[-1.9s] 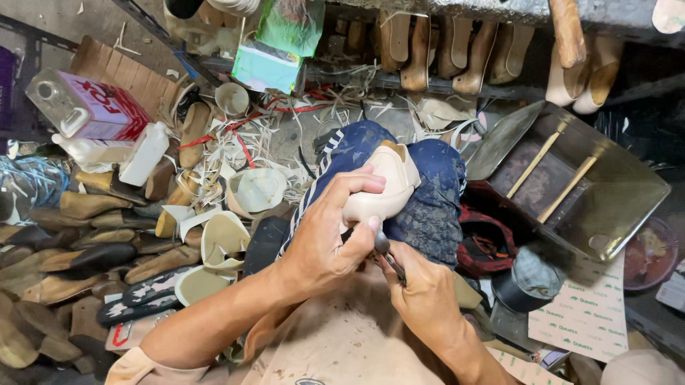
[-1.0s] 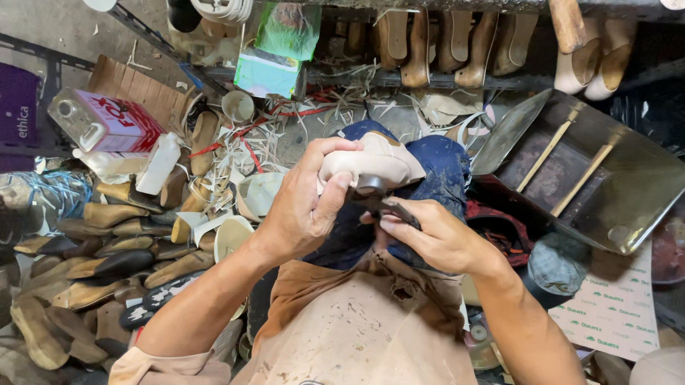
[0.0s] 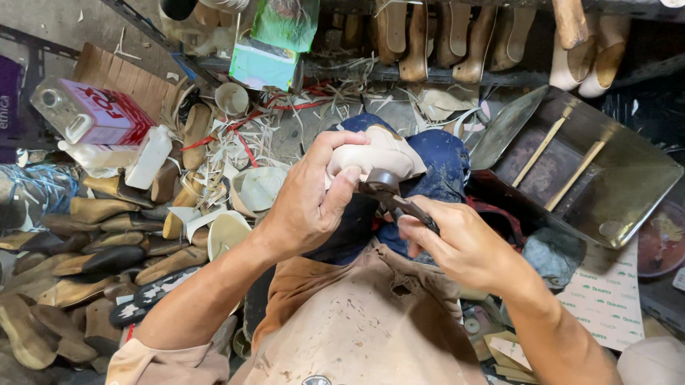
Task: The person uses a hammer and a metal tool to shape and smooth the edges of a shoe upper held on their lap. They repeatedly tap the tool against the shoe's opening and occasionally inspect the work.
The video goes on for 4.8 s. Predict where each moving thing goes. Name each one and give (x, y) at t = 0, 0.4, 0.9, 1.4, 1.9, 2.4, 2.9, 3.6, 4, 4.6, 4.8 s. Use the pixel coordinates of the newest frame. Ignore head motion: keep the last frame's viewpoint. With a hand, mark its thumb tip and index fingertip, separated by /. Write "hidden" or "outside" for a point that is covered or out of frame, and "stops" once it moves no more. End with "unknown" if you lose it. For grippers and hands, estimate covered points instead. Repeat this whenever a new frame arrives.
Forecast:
cream shoe upper on a wooden last: (377, 156) (378, 158) (378, 174) (375, 161) (380, 162) (374, 171) (368, 178) (398, 193) (396, 191) (403, 191) (404, 190)
dark metal lasting pliers: (400, 203) (400, 210) (392, 232) (378, 233) (379, 236) (380, 237) (375, 237) (430, 289) stops
wooden-handled cobbler's hammer: (569, 18) (569, 18) (569, 18) (569, 18) (569, 18) (569, 18) (569, 18) outside (331, 34) (307, 23) (365, 101)
left hand: (354, 171)/(362, 142) (361, 173)/(368, 144) (363, 197)/(369, 166) (346, 168)/(352, 142) (353, 192)/(357, 162) (352, 204)/(355, 172) (353, 206)/(349, 175) (384, 186)/(373, 153) (391, 189)/(381, 154) (394, 189)/(385, 150) (392, 187)/(383, 147)
right hand: (403, 223)/(405, 230) (401, 215)/(402, 206) (393, 243)/(395, 231) (376, 248)/(372, 227) (382, 252)/(382, 242) (381, 252)/(377, 238) (371, 249)/(377, 249) outside (458, 143)/(465, 172) (439, 153)/(447, 184) (459, 186)/(452, 190)

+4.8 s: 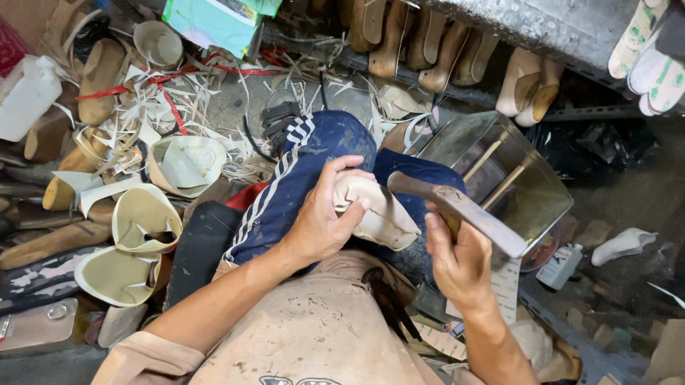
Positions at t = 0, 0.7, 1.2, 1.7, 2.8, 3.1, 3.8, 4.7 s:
cream shoe upper on a wooden last: (377, 212) (370, 212) (369, 214) (374, 216) (349, 217) (352, 214) (347, 226) (339, 224)
wooden-handled cobbler's hammer: (452, 214) (417, 324) (420, 278) (494, 352) (401, 249) (413, 254) (391, 229) (354, 254)
left hand: (364, 206)/(361, 162) (359, 203)/(352, 158) (362, 212)/(355, 154) (363, 212)/(357, 169) (355, 144)/(383, 163) (357, 118)/(392, 158) (353, 118)/(388, 161) (309, 157)/(344, 165)
right hand: (433, 218)/(424, 219) (398, 234)/(389, 248) (407, 230)/(401, 228) (464, 267)/(458, 246) (419, 235)/(417, 223) (426, 247)/(419, 238) (400, 227)/(396, 234) (378, 238)/(375, 229)

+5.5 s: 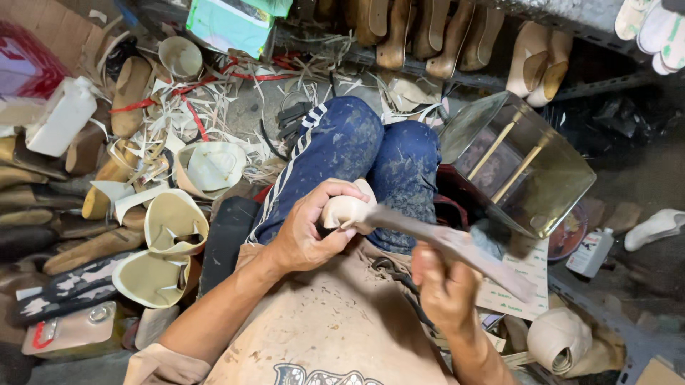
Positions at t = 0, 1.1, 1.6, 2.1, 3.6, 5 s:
cream shoe upper on a wooden last: (348, 210) (390, 184) (371, 171) (349, 144) (358, 179) (380, 189)
dark metal lasting pliers: (402, 282) (402, 282) (402, 282) (402, 282) (444, 268) (420, 218)
wooden-handled cobbler's hammer: (444, 248) (499, 242) (561, 203) outside (586, 10) (586, 10)
left hand: (349, 227)/(356, 196) (371, 242)/(379, 221) (358, 189)/(356, 165) (324, 113)/(364, 110) (341, 150)/(385, 149) (388, 179)/(404, 157)
right hand: (439, 253)/(429, 247) (472, 238)/(460, 237) (527, 202)/(518, 184) outside (429, 268)/(418, 259) (417, 242)/(386, 237)

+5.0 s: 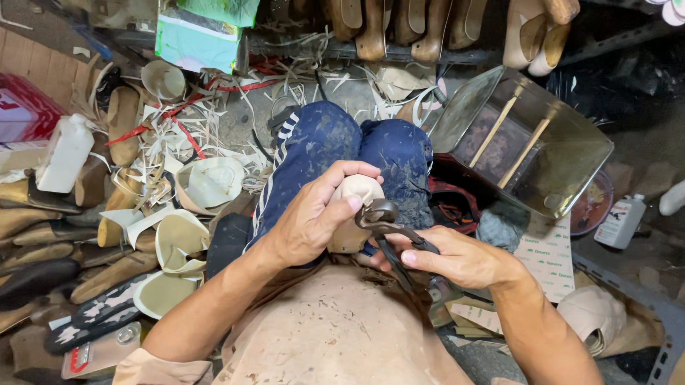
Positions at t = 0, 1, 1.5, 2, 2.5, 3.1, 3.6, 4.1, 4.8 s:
cream shoe upper on a wooden last: (354, 209) (366, 219) (350, 223) (340, 225) (331, 183) (327, 170) (346, 177) (353, 175) (357, 199)
dark metal lasting pliers: (398, 235) (431, 271) (406, 277) (391, 272) (361, 258) (370, 217) (401, 222) (407, 220) (427, 244)
left hand: (358, 200)/(378, 169) (361, 258)/(387, 205) (352, 248)/(374, 220) (338, 241)/(361, 213) (303, 181)/(331, 137) (309, 198)/(333, 132) (342, 203)/(355, 147) (354, 205)/(368, 144) (354, 218)/(381, 183)
right hand: (401, 257)/(372, 252) (446, 284)/(428, 251) (449, 296)/(420, 252) (432, 278)/(432, 257) (389, 257)/(387, 228) (392, 218)/(371, 212) (408, 214)/(410, 226) (418, 219)/(416, 202) (491, 262)/(462, 232)

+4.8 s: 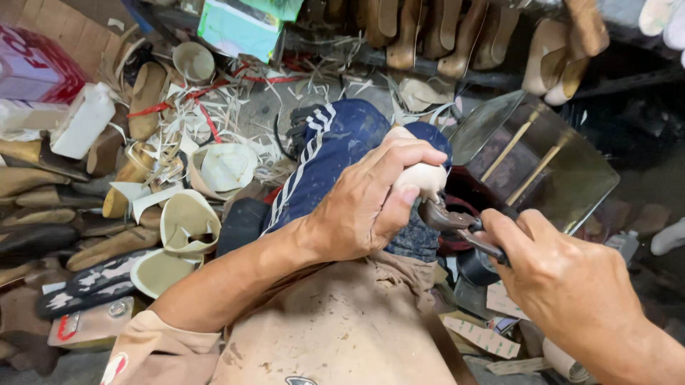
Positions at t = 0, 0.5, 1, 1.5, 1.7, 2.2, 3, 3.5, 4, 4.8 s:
cream shoe upper on a wooden last: (415, 171) (403, 163) (406, 156) (405, 150) (406, 154) (411, 164) (406, 170) (407, 172) (408, 170) (406, 159)
dark metal lasting pliers: (467, 228) (430, 244) (483, 216) (447, 236) (467, 215) (469, 217) (454, 220) (456, 234) (446, 226) (456, 218)
left hand: (412, 187)/(438, 160) (403, 166)/(422, 137) (395, 152)/(416, 127) (393, 142)/(413, 119) (396, 154)/(415, 126) (407, 181)/(428, 155) (405, 185)/(426, 158) (404, 185)/(427, 159) (406, 188)/(427, 160) (403, 168)/(418, 138)
right hand: (516, 258)/(491, 225) (439, 255)/(427, 219) (432, 213)/(427, 215) (430, 244)/(415, 208) (433, 229)/(423, 205) (458, 239)/(457, 206) (477, 240)/(457, 208) (448, 239)/(441, 202) (446, 237)/(439, 214) (425, 211)/(426, 194)

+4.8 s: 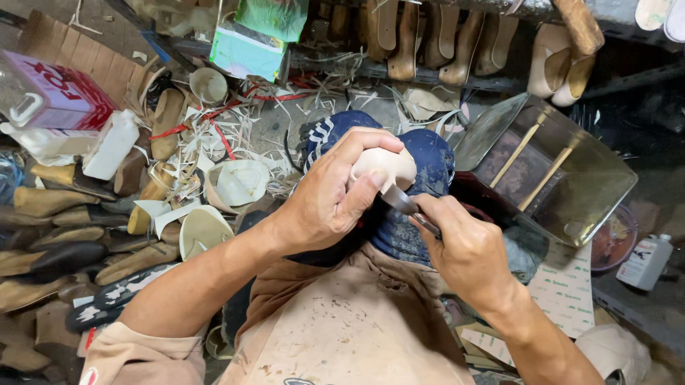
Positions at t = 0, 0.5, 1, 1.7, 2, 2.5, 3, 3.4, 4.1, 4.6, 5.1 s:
cream shoe upper on a wooden last: (385, 168) (384, 174) (382, 158) (382, 173) (381, 174) (374, 199) (391, 201) (391, 191) (401, 191) (407, 187) (396, 179)
dark metal lasting pliers: (414, 214) (405, 230) (404, 201) (395, 231) (383, 243) (401, 278) (427, 290) stops
wooden-handled cobbler's hammer: (578, 21) (578, 21) (578, 21) (578, 21) (578, 21) (578, 21) outside outside hidden hidden (590, 200)
left hand: (381, 176)/(397, 148) (383, 193)/(397, 167) (375, 160)/(386, 135) (375, 188)/(388, 162) (372, 199)/(384, 172) (386, 255)/(391, 193) (408, 286)/(382, 223) (416, 264)/(391, 195) (418, 211)/(400, 113) (428, 207)/(414, 109) (411, 197)/(401, 100)
right hand: (417, 218)/(416, 201) (406, 242)/(404, 219) (399, 211)/(399, 197) (389, 235)/(386, 217) (371, 251)/(370, 241) (412, 284)/(406, 252) outside (547, 10)/outside (517, 236)/(516, 209) (509, 228)/(511, 201) (520, 210)/(506, 214)

